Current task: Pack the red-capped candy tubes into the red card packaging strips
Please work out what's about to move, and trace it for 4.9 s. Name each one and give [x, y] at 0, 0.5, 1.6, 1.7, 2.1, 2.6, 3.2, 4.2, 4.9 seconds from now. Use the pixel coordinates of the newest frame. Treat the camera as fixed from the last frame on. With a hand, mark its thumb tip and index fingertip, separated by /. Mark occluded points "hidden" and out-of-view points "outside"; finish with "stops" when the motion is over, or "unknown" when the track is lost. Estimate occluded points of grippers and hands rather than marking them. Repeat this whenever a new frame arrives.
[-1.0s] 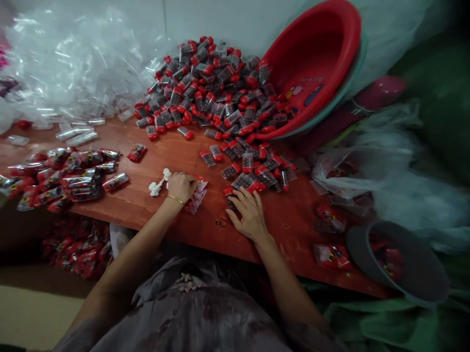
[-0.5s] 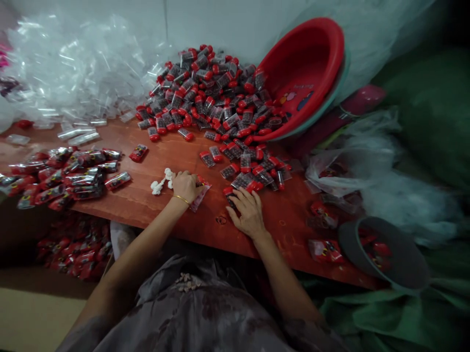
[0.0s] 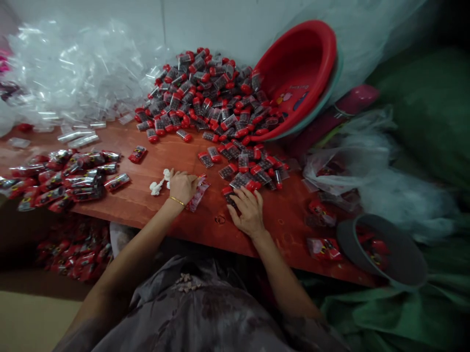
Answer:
red printed packaging sleeve: [198, 193] [201, 188] [196, 201] [197, 203] [203, 208] [203, 205] [206, 204] [218, 205] [218, 201]
red-capped candy tube: [231, 200] hidden [231, 204] [230, 207] [221, 229] [219, 223] [215, 218] [228, 218] [230, 214]
left hand: [200, 178]/[197, 183] [204, 194]/[200, 187] [195, 197]/[192, 205] [195, 197]/[192, 205] [201, 203]/[199, 209] [210, 211]/[206, 208] [215, 211]/[213, 211] [242, 214]/[236, 225] [234, 203]/[232, 210]
right hand: [230, 205]/[229, 198] [211, 190]/[205, 196] [230, 206]/[229, 205] [231, 209]/[227, 211] [225, 223]/[220, 231] [222, 218]/[218, 227] [222, 213]/[216, 219] [236, 218]/[226, 224] [234, 213]/[224, 214]

